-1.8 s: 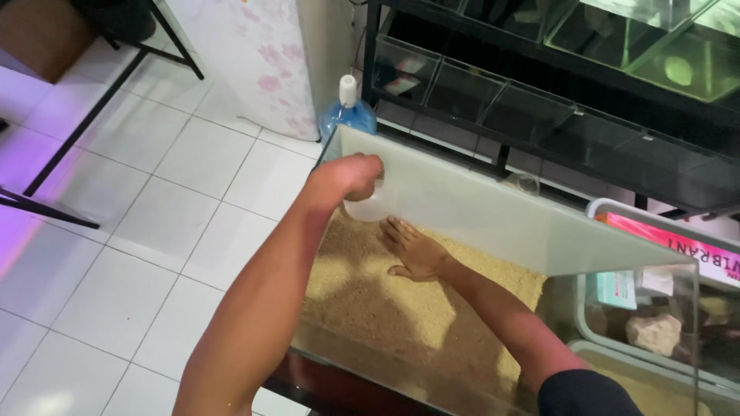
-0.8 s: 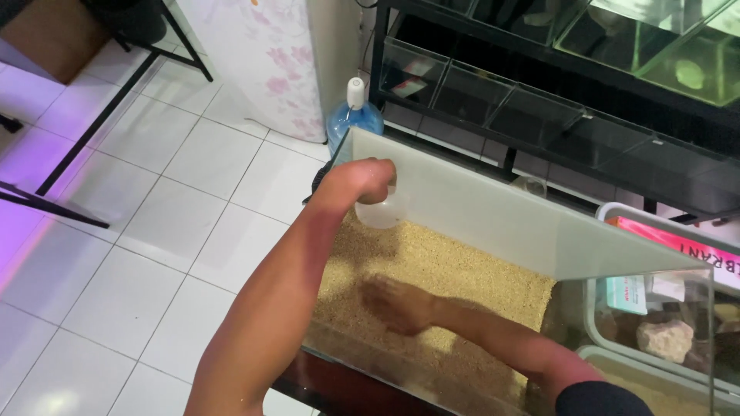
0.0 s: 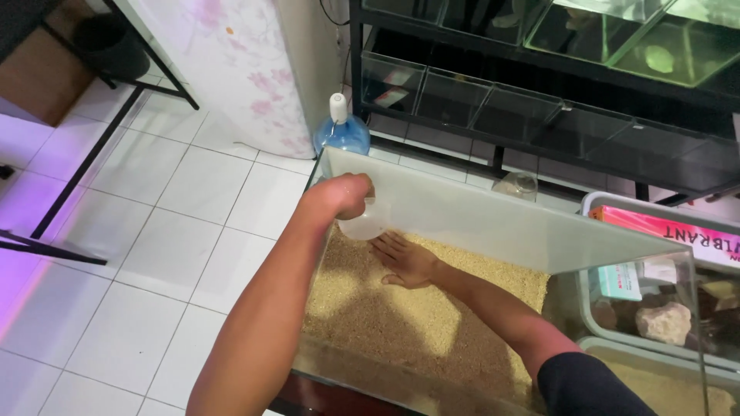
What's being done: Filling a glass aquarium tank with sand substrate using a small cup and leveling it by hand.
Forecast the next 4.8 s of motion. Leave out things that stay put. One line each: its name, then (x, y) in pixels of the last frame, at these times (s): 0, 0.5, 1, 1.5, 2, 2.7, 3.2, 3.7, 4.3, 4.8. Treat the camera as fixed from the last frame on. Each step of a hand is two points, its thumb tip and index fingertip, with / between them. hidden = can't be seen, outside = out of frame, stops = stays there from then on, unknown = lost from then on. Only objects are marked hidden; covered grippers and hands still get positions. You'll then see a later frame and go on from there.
small translucent plastic cup: (363, 221) (358, 224) (407, 251) (512, 304) outside outside outside outside outside outside
left hand: (359, 202)/(364, 193) (366, 200)/(367, 195) (405, 229)/(411, 231) (502, 294)/(503, 290) outside outside outside outside outside outside
right hand: (379, 288)/(368, 247) (398, 258)/(377, 251) (424, 265)/(425, 245) (528, 321)/(531, 304) outside outside outside outside outside outside

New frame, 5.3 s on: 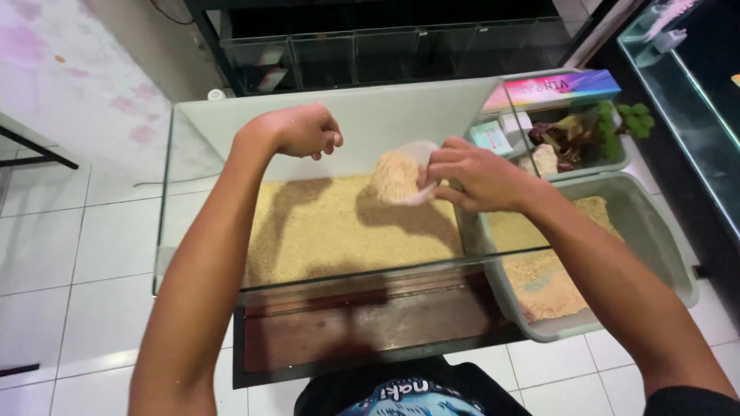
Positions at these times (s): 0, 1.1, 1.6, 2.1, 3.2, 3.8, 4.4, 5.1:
small translucent plastic cup: (408, 174) (389, 200) (413, 195) (442, 177) (401, 182) (334, 193) (365, 162) (414, 161)
left hand: (333, 138)/(332, 154) (306, 146)/(309, 157) (333, 163)/(335, 173) (335, 174)/(338, 181) (317, 159)/(319, 166) (296, 146)/(292, 150) (303, 152)/(299, 156) (297, 154)/(295, 160)
right hand: (425, 195)/(431, 188) (414, 217)/(416, 210) (439, 210)/(436, 208) (466, 192)/(462, 192) (423, 201)/(424, 193) (356, 203)/(356, 194) (380, 177)/(380, 165) (426, 178)/(426, 167)

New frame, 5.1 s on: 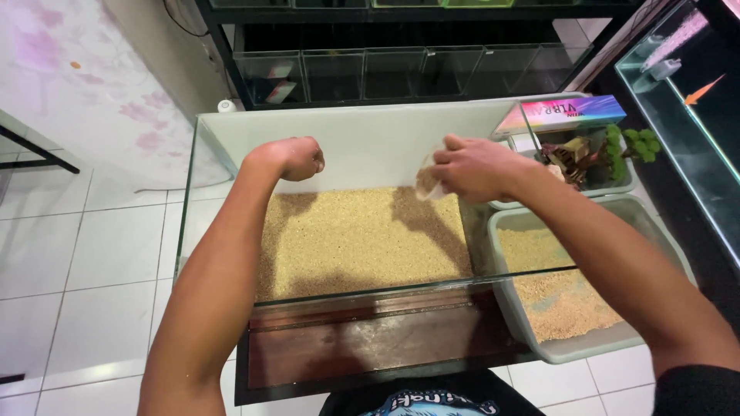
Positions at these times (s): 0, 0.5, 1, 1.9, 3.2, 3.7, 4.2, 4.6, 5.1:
small translucent plastic cup: (434, 178) (374, 172) (351, 177) hidden hidden hidden hidden hidden hidden
left hand: (316, 167)/(313, 173) (325, 173)/(328, 161) (359, 152)/(354, 170) (287, 164)/(295, 168) (297, 171)/(304, 180) (299, 171)/(308, 177) (306, 170)/(315, 173) (305, 173)/(312, 173) (301, 170)/(309, 173)
right hand: (445, 195)/(445, 184) (381, 183)/(381, 168) (371, 167)/(383, 171) (332, 277)/(313, 285) (366, 276)/(338, 268) (373, 246)/(352, 224) (368, 239)/(343, 210) (322, 242)/(300, 221) (324, 302)/(293, 296)

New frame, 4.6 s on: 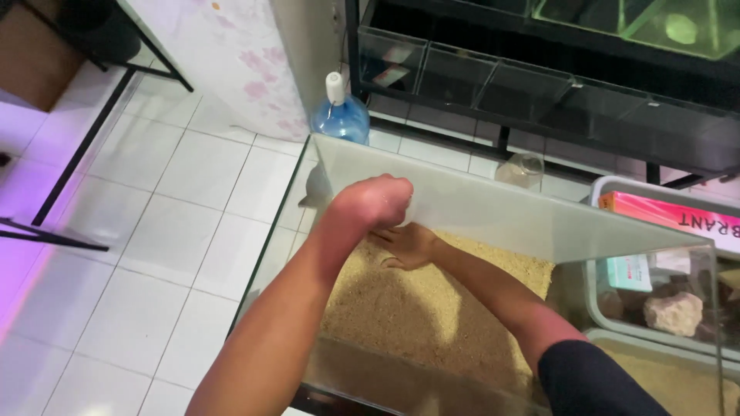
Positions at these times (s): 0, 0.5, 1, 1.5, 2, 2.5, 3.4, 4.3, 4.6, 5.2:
small translucent plastic cup: hidden hidden hidden (433, 220) (525, 290) outside outside (590, 405) outside outside
left hand: (392, 213)/(399, 211) (389, 206)/(395, 208) (395, 207)/(396, 208) (433, 223)/(427, 222) (527, 272)/(528, 273) outside outside outside outside/(704, 406) (701, 408)/(691, 407)
right hand: (380, 269)/(366, 237) (360, 339)/(332, 316) (448, 296)/(425, 260) (451, 274)/(440, 269) (552, 321)/(566, 273) outside outside outside outside outside

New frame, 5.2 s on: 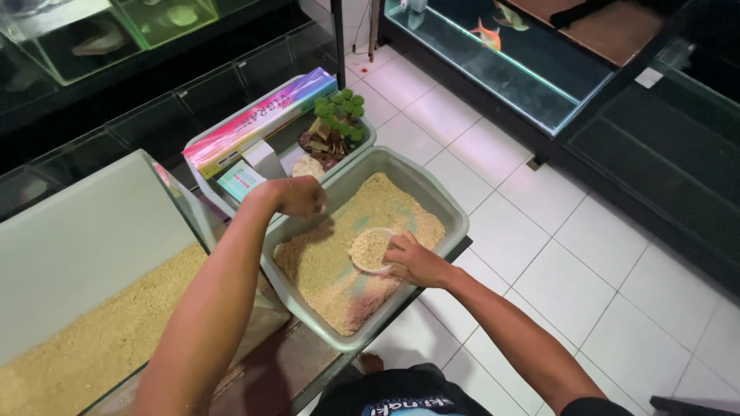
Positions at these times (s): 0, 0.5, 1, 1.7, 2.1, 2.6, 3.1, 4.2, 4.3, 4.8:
small translucent plastic cup: (376, 251) (383, 234) (381, 224) (302, 203) (51, 282) outside (107, 254) (136, 247) (97, 284) outside
left hand: (310, 215)/(318, 218) (313, 212)/(317, 217) (321, 211)/(327, 217) (263, 182)/(271, 185) (3, 285)/(22, 282) outside outside/(9, 310) (7, 336)/(37, 324) (14, 332)/(42, 322) outside
right hand: (382, 274)/(386, 266) (390, 261)/(396, 252) (388, 253)/(394, 245) (308, 245)/(320, 229) (89, 312)/(91, 293) (5, 345)/(7, 331) (120, 268)/(129, 261) (133, 260)/(144, 245) (111, 283)/(121, 273) outside/(1, 317)

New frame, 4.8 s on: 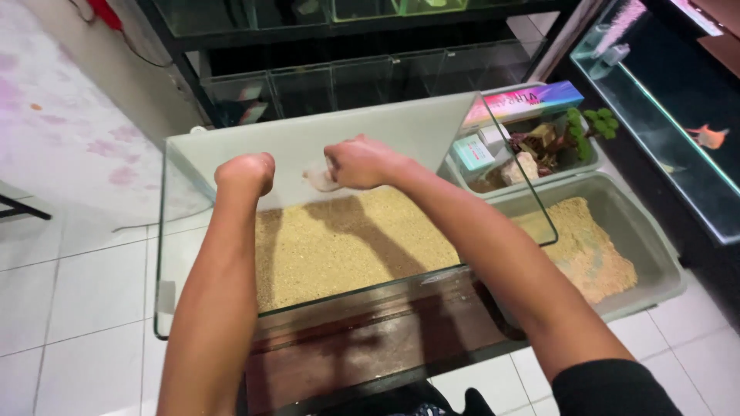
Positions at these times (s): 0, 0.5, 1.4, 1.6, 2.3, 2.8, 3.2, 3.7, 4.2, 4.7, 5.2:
small translucent plastic cup: (323, 173) (278, 168) (329, 180) (310, 184) (268, 201) (268, 198) (271, 201) (269, 202) (273, 200) (268, 200) (263, 179)
left hand: (273, 179)/(273, 176) (241, 181)/(244, 173) (304, 179)/(312, 162) (295, 179)/(296, 184) (273, 184)/(273, 179) (266, 177)/(275, 183) (268, 176)/(277, 187) (275, 180)/(281, 184) (276, 178)/(280, 183) (273, 180)/(276, 183) (259, 167)/(267, 176)
right hand: (327, 176)/(334, 173) (286, 167)/(295, 163) (330, 169)/(333, 171) (317, 176)/(324, 177) (325, 241)/(304, 222) (297, 243)/(284, 226) (357, 226)/(340, 202) (423, 214)/(411, 196) (391, 205)/(411, 178) (311, 239)/(297, 218) (300, 241)/(277, 225)

